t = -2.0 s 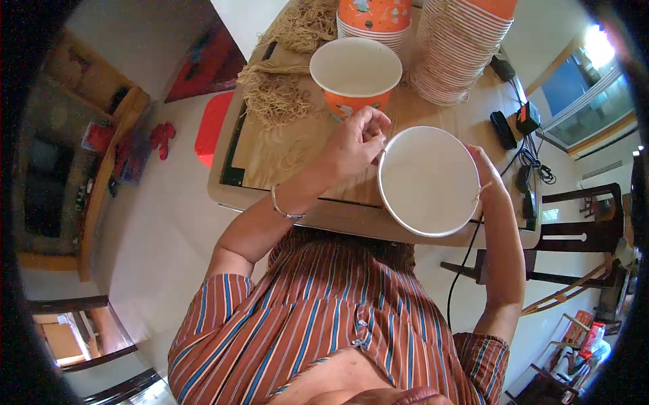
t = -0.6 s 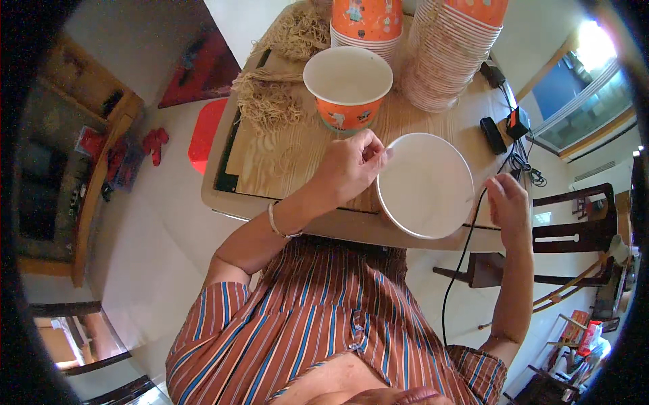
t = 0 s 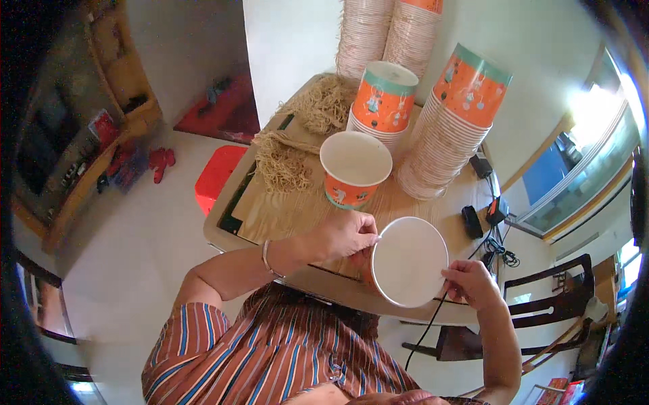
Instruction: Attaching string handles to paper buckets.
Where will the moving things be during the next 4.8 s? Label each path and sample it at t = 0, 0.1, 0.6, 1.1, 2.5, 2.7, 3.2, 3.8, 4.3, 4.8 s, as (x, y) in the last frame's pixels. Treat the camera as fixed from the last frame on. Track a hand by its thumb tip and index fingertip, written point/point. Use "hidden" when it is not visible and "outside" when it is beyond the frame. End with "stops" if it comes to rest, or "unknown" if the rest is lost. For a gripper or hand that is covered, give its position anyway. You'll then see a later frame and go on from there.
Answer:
orange paper bucket with string handle: (406, 261) (415, 254) (561, 67) (516, 21) (495, 44) (496, 47) (492, 59) (483, 75) stops
left hand: (380, 239)/(375, 242) (390, 231)/(384, 235) (524, 29)/(518, 21) (492, 22)/(488, 13) (457, 55)/(460, 50) (456, 59)/(460, 54) (452, 77)/(457, 74) (441, 101)/(450, 96) (437, 101)/(445, 96) (433, 100)/(444, 98)
right hand: (445, 271)/(447, 278) (453, 265)/(455, 271) (595, 116)/(594, 119) (537, 63)/(536, 60) (511, 95)/(511, 89) (510, 96)/(511, 89) (504, 101)/(505, 92) (500, 108)/(495, 101) (498, 109)/(493, 104) (498, 114)/(495, 107)

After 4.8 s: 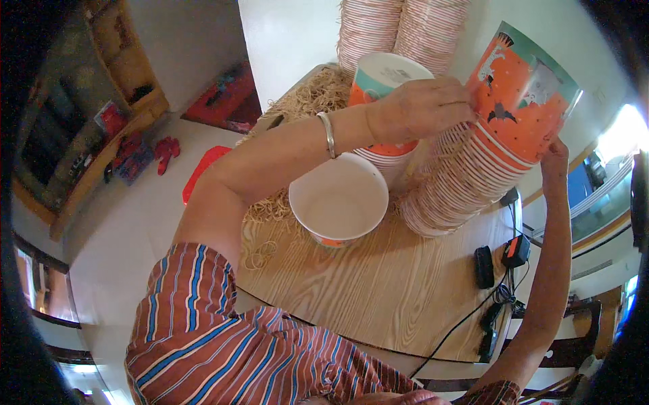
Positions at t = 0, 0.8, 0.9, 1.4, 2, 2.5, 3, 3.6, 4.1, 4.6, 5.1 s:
orange paper bucket: (338, 200) (338, 200) (338, 200) (338, 200) (338, 205) (350, 195) (381, 263) (393, 250) (350, 272) stops
piece of tan twine: (260, 254) (260, 254) (260, 254) (260, 254) (260, 254) (260, 254) (260, 254) (260, 254) (263, 246) (250, 228) (253, 235)
left hand: (455, 121)/(471, 119) (451, 128)/(465, 123) (449, 131)/(467, 127) (414, 198)/(435, 197) (326, 240)/(331, 230) (327, 231)/(337, 217) (332, 309)/(340, 303) (264, 264)/(262, 251) (272, 246)/(268, 241) (267, 207)/(269, 202) (252, 203)/(256, 205)
right hand: (538, 139)/(534, 128) (535, 142)/(532, 131) (535, 142)/(532, 130) (551, 184)/(548, 170) (501, 206)/(497, 183) (429, 232)/(429, 222) (406, 229)/(408, 218) (430, 243)/(433, 246) (337, 292)/(340, 285) (292, 237)/(294, 204) (303, 225)/(303, 218)

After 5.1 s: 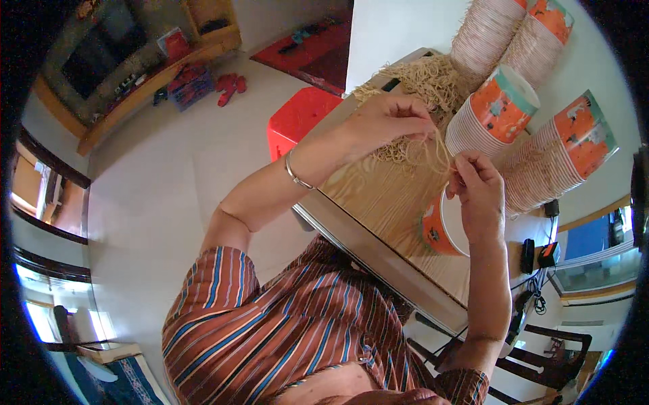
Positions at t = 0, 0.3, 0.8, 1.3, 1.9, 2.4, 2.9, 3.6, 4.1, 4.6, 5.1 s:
piece of tan twine: (438, 152) (446, 165) (471, 164) (449, 187) (452, 192) (459, 198) (501, 167) (489, 159) (472, 241) stops
left hand: (430, 129)/(428, 133) (394, 112)/(397, 119) (356, 159)/(355, 156) (461, 176)/(444, 185) (456, 191)/(440, 189) (450, 199)/(449, 193) (435, 116)/(436, 113) (471, 131)/(471, 129) (487, 190)/(487, 182) (478, 172)/(470, 168) (489, 198)/(470, 207)
right hand: (458, 161)/(453, 157) (485, 160)/(476, 156) (523, 164)/(518, 166) (459, 195)/(460, 193) (457, 199)/(461, 192) (466, 203)/(470, 205) (525, 199)/(523, 198) (493, 216)/(496, 210) (491, 193)/(495, 182) (485, 207)/(485, 206) (482, 213)/(483, 208)

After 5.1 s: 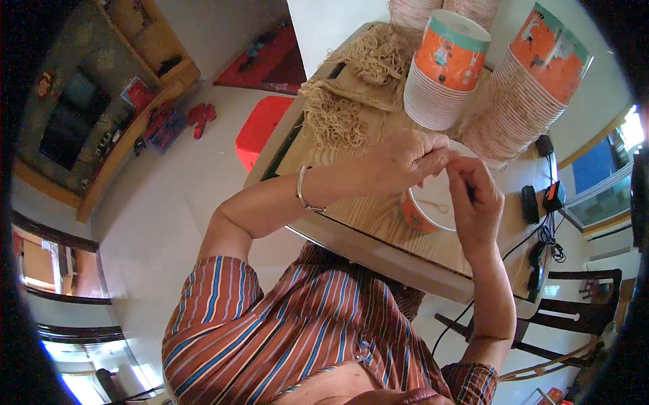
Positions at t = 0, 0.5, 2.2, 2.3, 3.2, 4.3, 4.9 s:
orange paper bucket: (436, 194) (436, 194) (436, 194) (436, 194) (466, 197) (464, 202) (462, 206)
left hand: (452, 155)/(436, 170) (440, 160)/(434, 161) (431, 188)/(452, 183) (431, 189)/(452, 184) (409, 184)/(420, 172) stops
right hand: (452, 173)/(452, 168) (450, 172)/(455, 166) (459, 187)/(455, 195) (458, 187)/(455, 196) (444, 187)/(437, 200) (440, 182)/(435, 195) (435, 180)/(429, 192)

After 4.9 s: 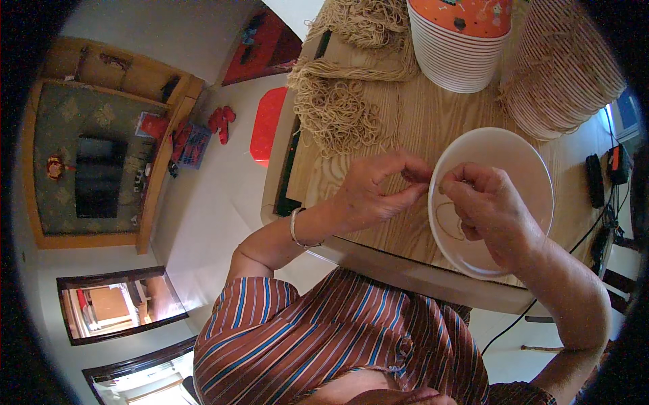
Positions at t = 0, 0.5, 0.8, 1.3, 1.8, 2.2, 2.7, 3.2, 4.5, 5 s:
orange paper bucket: (489, 201) (490, 201) (471, 184) (471, 184) (471, 184) (458, 171) (462, 166) (464, 165) (457, 166) (459, 164)
piece of tan twine: (442, 213) (442, 212) (434, 209) (424, 202) (417, 168) (417, 159) (427, 172) (437, 182) (419, 169) (420, 165)
left hand: (419, 192)/(427, 176) (420, 190)/(425, 178) (404, 176)/(404, 166) (418, 184)/(422, 172) (431, 151)/(434, 147) (439, 152)/(445, 146) (414, 175)/(414, 158) (421, 197)/(419, 192) (414, 170)/(415, 165) (415, 174)/(417, 167)
right hand: (444, 183)/(440, 196) (440, 182)/(437, 195) (446, 191)/(446, 196) (428, 190)/(429, 196) (434, 186)/(418, 161) (432, 181)/(425, 156) (433, 157)/(443, 172) (434, 155)/(436, 171) (420, 172)/(424, 173) (422, 168)/(425, 166)

